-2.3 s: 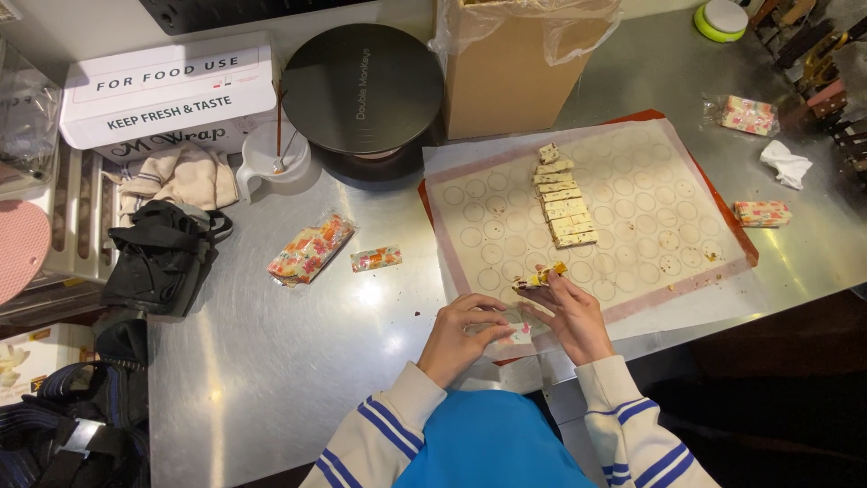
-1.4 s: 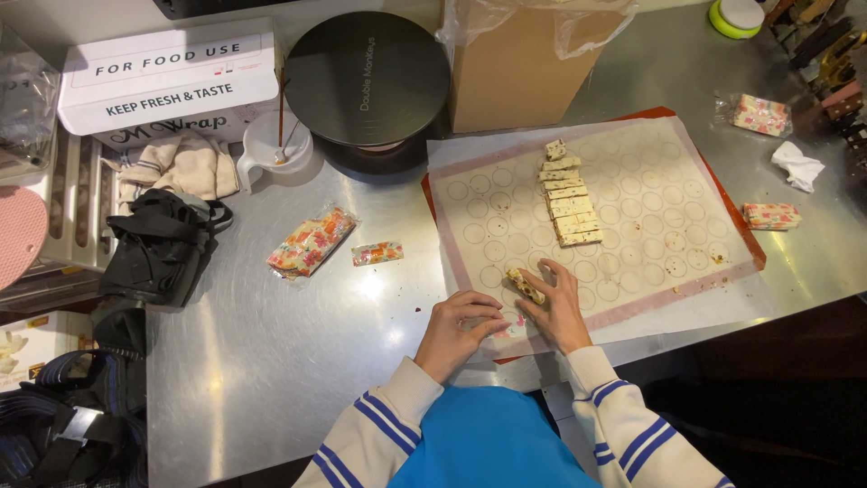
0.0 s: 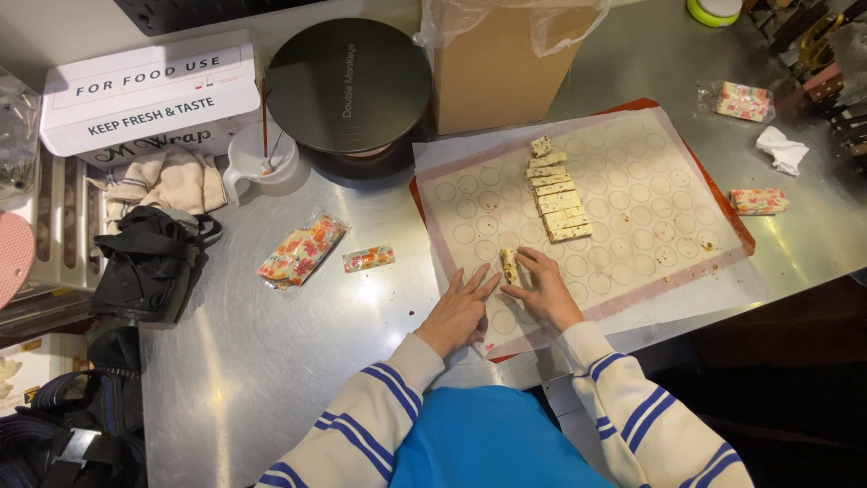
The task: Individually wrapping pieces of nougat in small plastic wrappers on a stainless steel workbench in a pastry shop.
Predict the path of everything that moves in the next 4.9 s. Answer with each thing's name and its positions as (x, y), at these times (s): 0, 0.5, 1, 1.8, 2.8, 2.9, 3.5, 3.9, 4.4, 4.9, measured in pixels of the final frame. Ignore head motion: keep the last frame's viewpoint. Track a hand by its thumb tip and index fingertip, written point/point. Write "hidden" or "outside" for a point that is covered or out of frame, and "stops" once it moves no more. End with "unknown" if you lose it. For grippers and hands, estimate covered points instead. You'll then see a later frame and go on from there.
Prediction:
nougat piece with fruit bits: (511, 268) (507, 270) (506, 291) (507, 293) (543, 293) (538, 296) (523, 329) (522, 333) (544, 290) (542, 273)
floral plastic wrapper: (485, 344) (481, 332) (487, 339) (480, 358) (490, 359) (497, 355) (471, 282) (471, 284) (470, 292) (503, 311)
left hand: (481, 340)/(486, 331) (483, 326)/(483, 317) (488, 336)/(487, 327) (483, 350)/(486, 341) (486, 349)/(490, 340) (494, 346)/(495, 338) (473, 283)/(467, 278) (473, 281)/(470, 280) (471, 282)/(473, 280) (503, 297)/(513, 295)
right hand: (500, 289)/(513, 256) (492, 291)/(518, 271) (516, 292)/(527, 274) (513, 304)/(518, 292) (537, 298)/(545, 290) (533, 303)/(539, 292) (523, 339)/(535, 299) (523, 338)/(528, 328) (541, 296)/(554, 278) (541, 282)/(555, 249)

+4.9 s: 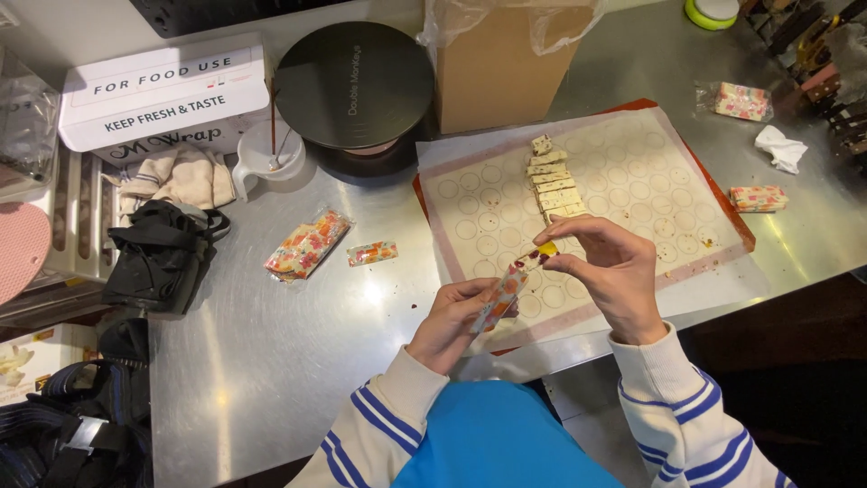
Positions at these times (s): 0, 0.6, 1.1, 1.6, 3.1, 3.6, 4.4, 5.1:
nougat piece with fruit bits: (538, 256) (547, 270) (553, 289) (546, 278) (550, 295) (530, 275) (525, 292) (513, 283)
floral plastic wrapper: (501, 297) (505, 306) (510, 332) (511, 327) (503, 332) (510, 312) (507, 317) (498, 295)
left hand: (501, 283)/(511, 282) (509, 289)/(522, 286) (518, 312)/(535, 309) (512, 313)/(523, 308) (513, 308)/(527, 307) (513, 301)/(528, 294) (512, 289)/(526, 288) (500, 276)/(511, 275)
right hand: (537, 265)/(550, 232) (551, 277)/(563, 244) (555, 296)/(555, 272) (551, 280)/(551, 256) (555, 303)/(555, 273) (542, 282)/(536, 252) (545, 273)/(531, 285) (559, 272)/(539, 246)

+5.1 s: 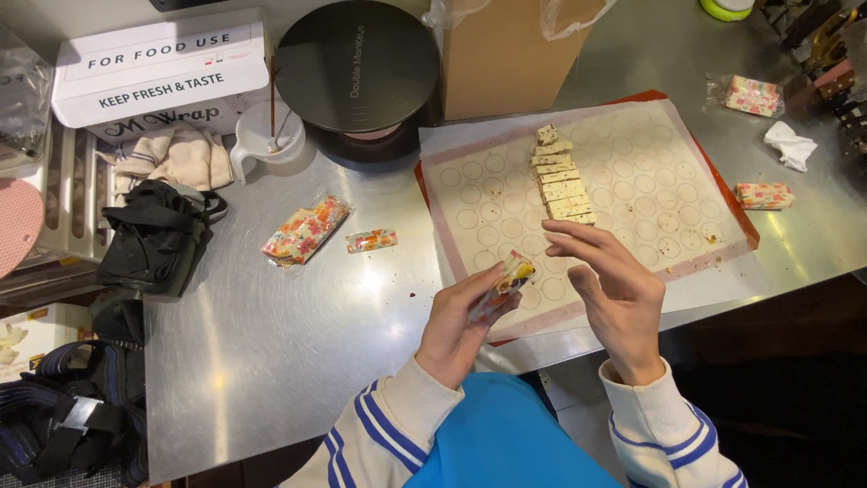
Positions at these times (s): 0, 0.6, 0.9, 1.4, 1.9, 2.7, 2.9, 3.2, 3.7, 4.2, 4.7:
nougat piece with fruit bits: (516, 275) (506, 285) (500, 286) (515, 263) (507, 265) (497, 267) (508, 265) (508, 268) (508, 265) (509, 269) (503, 252)
floral plastic wrapper: (500, 286) (498, 288) (494, 287) (504, 266) (493, 266) (491, 269) (503, 265) (504, 268) (504, 265) (505, 269) (498, 255)
left hand: (503, 268)/(514, 267) (502, 268)/(506, 266) (499, 266)/(505, 270) (525, 277)/(501, 249) (521, 279)/(499, 258) (522, 281)/(504, 255) (502, 259)/(500, 249) (500, 255)/(503, 250) (500, 254)/(502, 247) (497, 257)/(498, 248) (495, 253)/(487, 240)
right hand: (566, 265)/(545, 238) (515, 294)/(518, 282) (495, 300)/(506, 289) (534, 248)/(525, 268) (541, 243)/(519, 264) (528, 257)/(507, 266) (535, 255)/(518, 265) (533, 254)/(517, 262) (526, 254)/(511, 261) (522, 257)/(510, 267) (539, 252)/(547, 213)

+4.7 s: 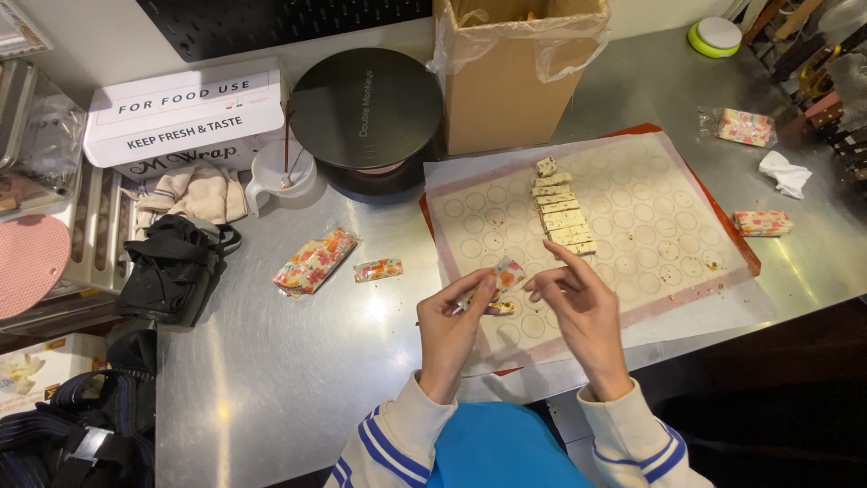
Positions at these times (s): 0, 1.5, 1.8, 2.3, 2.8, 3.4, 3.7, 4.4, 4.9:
nougat piece with fruit bits: (504, 279) (513, 310) (508, 195) hidden hidden hidden hidden hidden hidden
floral plastic wrapper: (500, 282) (512, 306) (506, 195) hidden hidden hidden hidden hidden hidden
floral plastic wrapper: (378, 270) (378, 270) (378, 270) (378, 270) (382, 255) (424, 248) (492, 286) (504, 283) (507, 281)
left hand: (496, 281)/(489, 267) (518, 287)/(518, 300) (481, 228)/(489, 214) (385, 243)/(390, 236) (385, 266)/(386, 259) (427, 257)/(416, 246) (494, 295)/(492, 284) (503, 295)/(500, 287) (506, 302)/(510, 287)
right hand: (538, 280)/(545, 241) (511, 270)/(505, 228) (516, 156)/(507, 121) (575, 37)/(574, 31) (529, 297)/(521, 282) (540, 285)/(531, 269) (512, 269)/(516, 235) (555, 273)/(535, 259) (513, 288)/(500, 291)

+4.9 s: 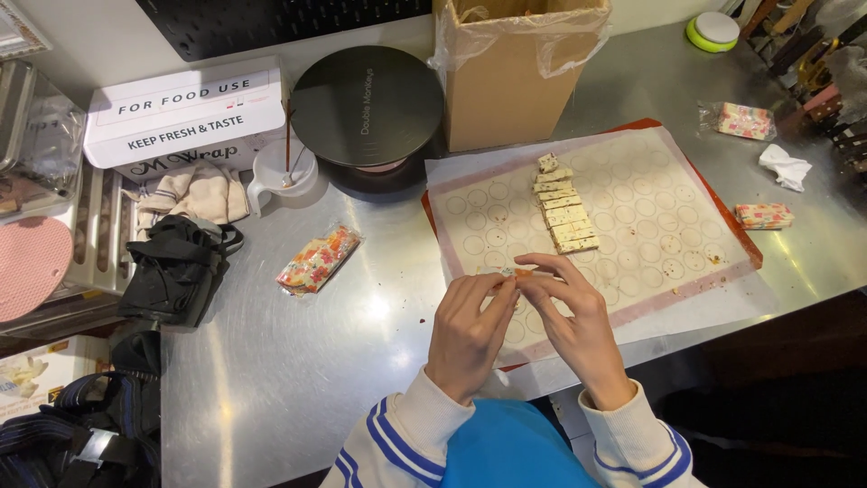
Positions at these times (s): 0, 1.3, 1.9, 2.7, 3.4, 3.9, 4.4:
floral plastic wrapper: (516, 274) (516, 272) (496, 271) (449, 264) (442, 272) stops
left hand: (513, 296)/(518, 281) (515, 286)/(512, 269) (493, 279)/(503, 273) (443, 273)/(457, 267) (443, 276)/(455, 273) (445, 274)/(445, 270) (442, 277)/(443, 269)
right hand: (521, 282)/(508, 286) (552, 263)/(493, 263) (519, 281)/(481, 268) (548, 275)/(538, 271) (510, 305)/(514, 293) (515, 298)/(500, 298) (518, 299)/(526, 285)

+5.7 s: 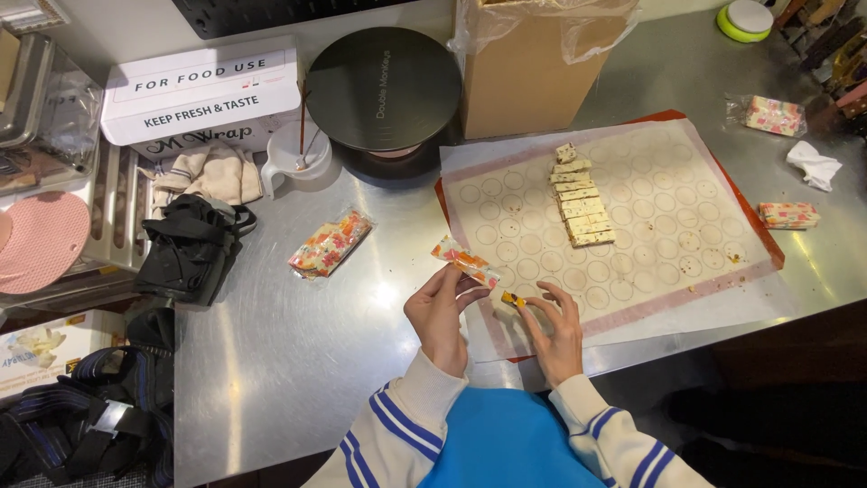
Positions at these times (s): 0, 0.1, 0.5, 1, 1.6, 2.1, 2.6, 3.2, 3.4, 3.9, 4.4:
small nougat piece: (513, 300) (518, 293) (522, 290) (533, 291) (530, 276) (540, 279) (533, 279) (523, 283) (521, 286) (533, 281) (542, 276)
floral plastic wrapper: (466, 263) (465, 261) (475, 263) (486, 265) (488, 258) stops
left hand: (464, 266)/(464, 260) (464, 266)/(463, 259) (472, 265)/(472, 257) (483, 269)/(486, 259) (482, 263)/(485, 250) (479, 269)/(483, 257) (475, 264)/(476, 250) (474, 266)/(475, 248) (476, 269)/(474, 247) (472, 268)/(476, 257) (475, 267)/(479, 258)
right hand: (520, 310)/(525, 301) (527, 304)/(530, 293) (531, 300)/(531, 283) (544, 294)/(544, 281) (545, 283)/(535, 280) (548, 286)/(551, 273) (544, 285)/(541, 275) (535, 288)/(511, 288) (530, 288)/(505, 290) (544, 284)/(549, 271) (554, 281)/(558, 269)

